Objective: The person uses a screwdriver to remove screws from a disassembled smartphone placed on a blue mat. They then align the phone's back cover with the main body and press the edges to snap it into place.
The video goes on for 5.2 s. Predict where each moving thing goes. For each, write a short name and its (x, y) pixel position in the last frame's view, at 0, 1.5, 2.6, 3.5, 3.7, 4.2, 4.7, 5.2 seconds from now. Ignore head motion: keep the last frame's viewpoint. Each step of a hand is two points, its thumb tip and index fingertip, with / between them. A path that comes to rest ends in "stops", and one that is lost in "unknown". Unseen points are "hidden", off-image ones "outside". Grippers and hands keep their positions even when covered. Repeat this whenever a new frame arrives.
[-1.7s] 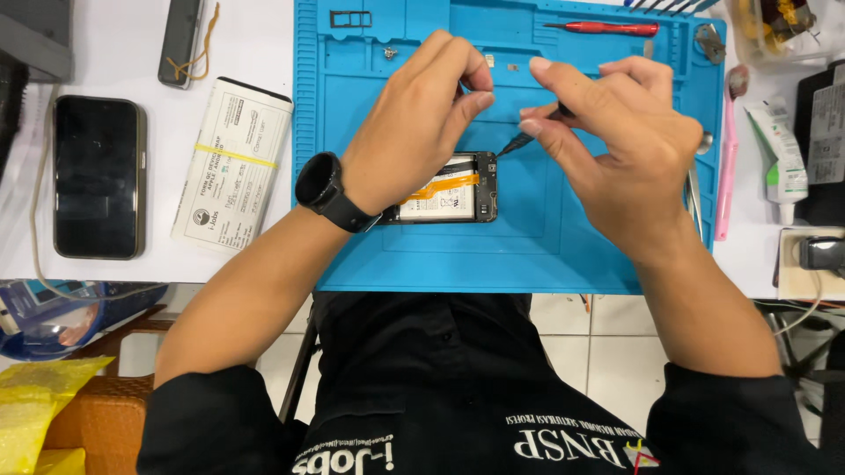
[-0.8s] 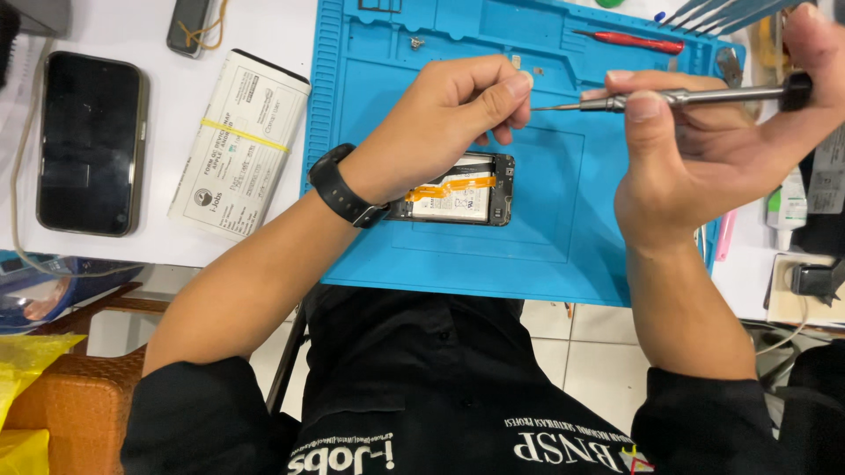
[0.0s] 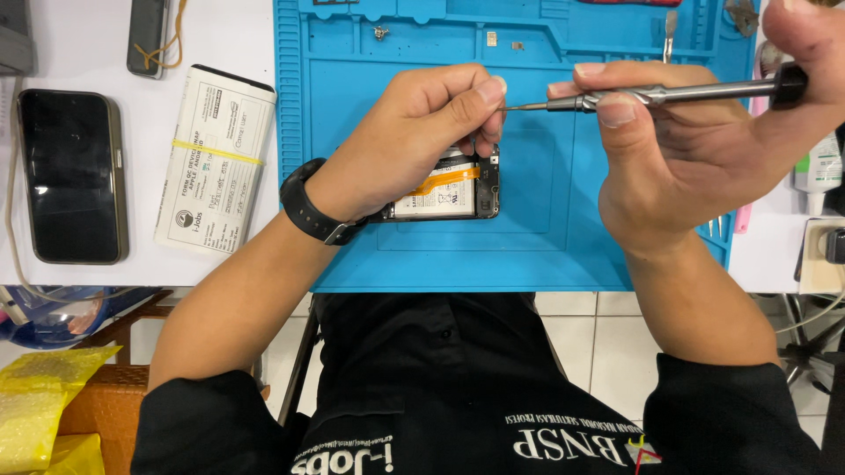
silver precision screwdriver with black cap: (656, 96) (513, 134) (533, 127) (532, 121) (522, 113) (649, 88) (642, 87) (610, 99)
left hand: (498, 87)/(495, 139) (449, 80)/(449, 74) (447, 44)/(431, 74) (460, 52)/(451, 69) (464, 54)/(451, 75) (484, 76)/(486, 116) (486, 78)/(488, 121) (465, 56)/(489, 54)
right hand: (617, 89)/(769, 29) (519, 115)/(510, 75) (503, 108)/(531, 62) (521, 93)/(538, 52) (501, 117)/(521, 39) (662, 66)/(761, 38) (652, 66)/(740, 36) (614, 70)/(701, 8)

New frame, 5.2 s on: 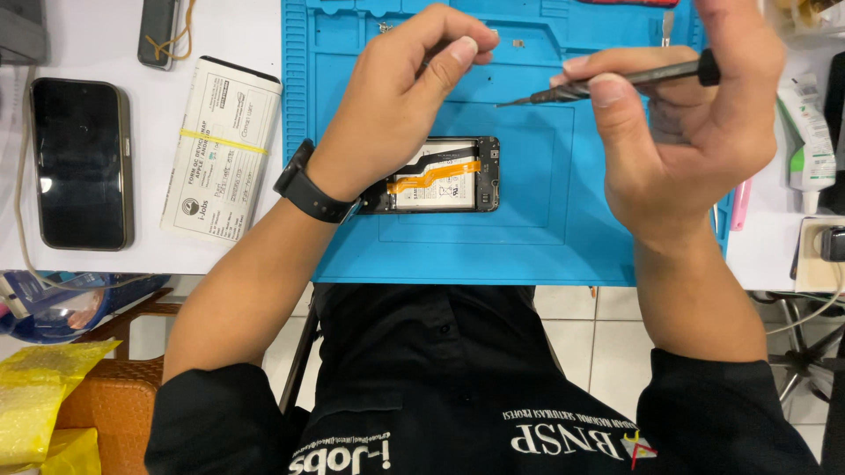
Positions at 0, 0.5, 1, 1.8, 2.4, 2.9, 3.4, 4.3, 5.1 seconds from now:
silver precision screwdriver with black cap: (610, 86) (564, 129) (553, 142) (548, 164) (545, 162) (542, 167) (541, 149) (649, 86) (640, 86)
left hand: (471, 42)/(494, 44) (484, 66)/(479, 75) (466, 44)/(481, 87) (456, 38)/(453, 53) (448, 25)/(450, 39) (456, 20)/(448, 45) (460, 23)/(462, 49) (499, 65)/(495, 115) (508, 86)/(505, 122)
right hand: (613, 59)/outside (545, 103)/(567, 51) (528, 117)/(536, 74) (514, 172)/(528, 113) (516, 162)/(534, 99) (518, 163)/(523, 121) (517, 155)/(532, 80) (663, 74)/(733, 38) (636, 68)/(746, 4)

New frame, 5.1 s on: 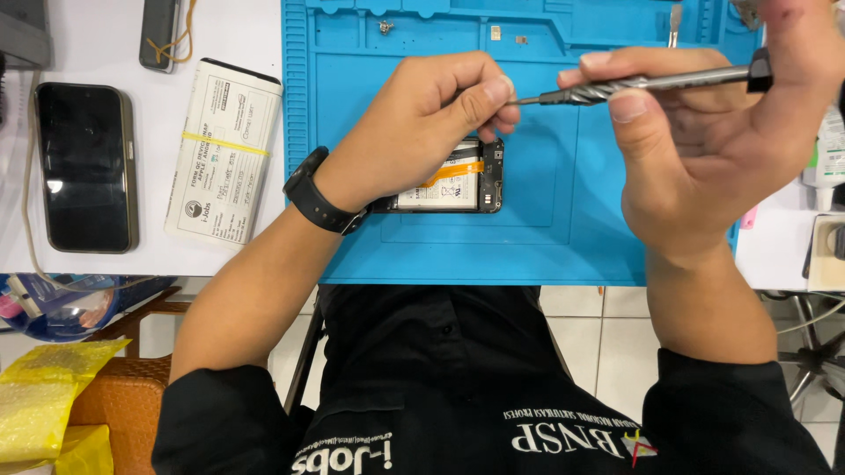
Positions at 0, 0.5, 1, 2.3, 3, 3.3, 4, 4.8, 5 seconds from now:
silver precision screwdriver with black cap: (642, 86) (546, 123) (528, 128) (534, 128) (521, 123) (601, 99) (639, 90) (625, 95) (609, 101)
left hand: (507, 86)/(504, 123) (463, 24)/(451, 96) (459, 30)/(453, 56) (423, 46)/(442, 78) (458, 42)/(452, 59) (476, 47)/(477, 92) (491, 60)/(489, 116) (444, 71)/(442, 63) (432, 68)/(438, 60)
right hand: (638, 66)/(751, 0) (518, 116)/(544, 59) (504, 121)/(520, 73) (526, 123)/(541, 55) (502, 120)/(523, 62) (586, 76)/(665, 30) (643, 67)/(733, 52) (617, 69)/(725, 15) (594, 76)/(697, 16)

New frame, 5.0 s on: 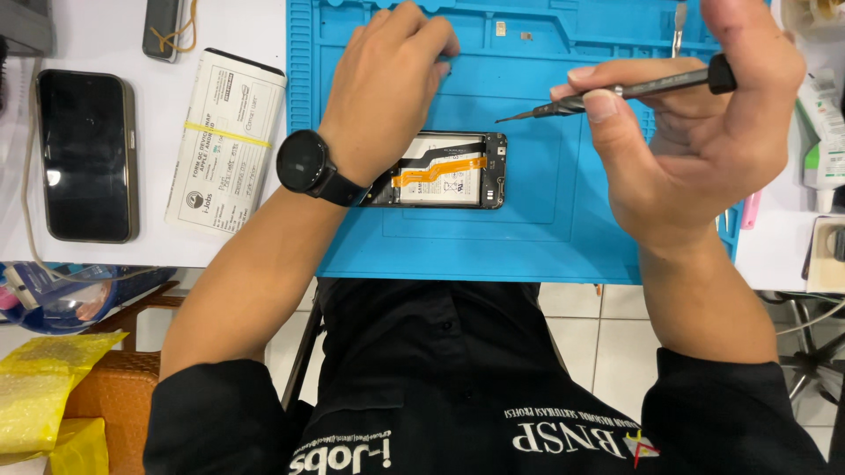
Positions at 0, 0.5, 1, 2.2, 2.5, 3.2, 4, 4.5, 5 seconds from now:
silver precision screwdriver with black cap: (617, 95) (582, 112) (530, 141) (523, 165) (525, 165) (530, 145) (648, 83) (626, 105) (546, 173)
left hand: (438, 63)/(444, 54) (421, 48)/(446, 58) (431, 37)/(435, 48) (455, 32)/(443, 48) (458, 30)/(440, 56) (471, 37)/(464, 50) (500, 59)/(498, 111) (486, 45)/(510, 39) (451, 72)/(443, 68)
right hand: (601, 70)/(708, 9) (541, 101)/(603, 34) (505, 128)/(524, 82) (515, 167)/(510, 121) (516, 170)/(509, 122) (512, 136)/(529, 83) (688, 63)/(747, 21) (655, 81)/(750, 7) (544, 131)/(539, 115)

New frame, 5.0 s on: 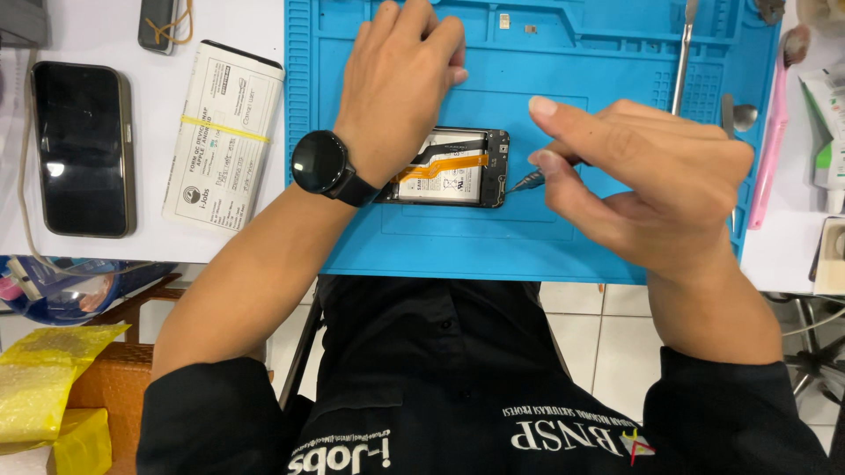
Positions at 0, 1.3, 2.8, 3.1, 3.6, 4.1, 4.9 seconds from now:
silver precision screwdriver with black cap: (549, 172) (523, 193) (549, 176) (576, 155) (660, 112) (637, 116) (546, 185)
left hand: (453, 65)/(445, 61) (465, 43)/(446, 62) (465, 22)/(439, 72) (475, 24)/(458, 88) (516, 60)/(471, 131) (514, 58)/(472, 124) (507, 58)/(481, 89)
right hand: (548, 129)/(543, 112) (541, 191)/(503, 162) (514, 172)/(518, 128) (556, 141)/(580, 92) (706, 107)/(762, 58) (669, 115)/(724, 67) (542, 153)/(560, 129)

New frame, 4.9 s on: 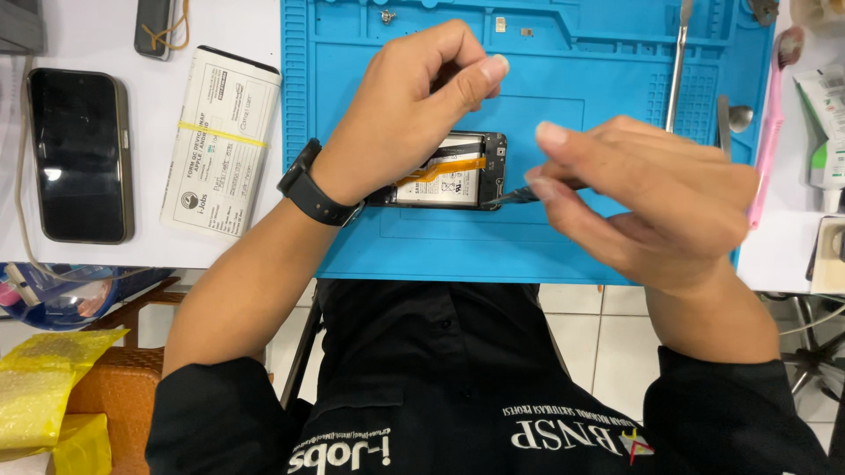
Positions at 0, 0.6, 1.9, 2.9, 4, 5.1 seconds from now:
silver precision screwdriver with black cap: (541, 190) (514, 194) (528, 218) (521, 190) hidden (584, 121)
left hand: (501, 64)/(476, 95) (503, 63)/(458, 111) (477, 16)/(430, 88) outside/(424, 63) unknown
right hand: (537, 157)/(555, 134) (512, 163)/(505, 146) (503, 219)/(491, 188) (500, 188)/(496, 156) (497, 141)/(502, 85) (455, 223)/(452, 141)

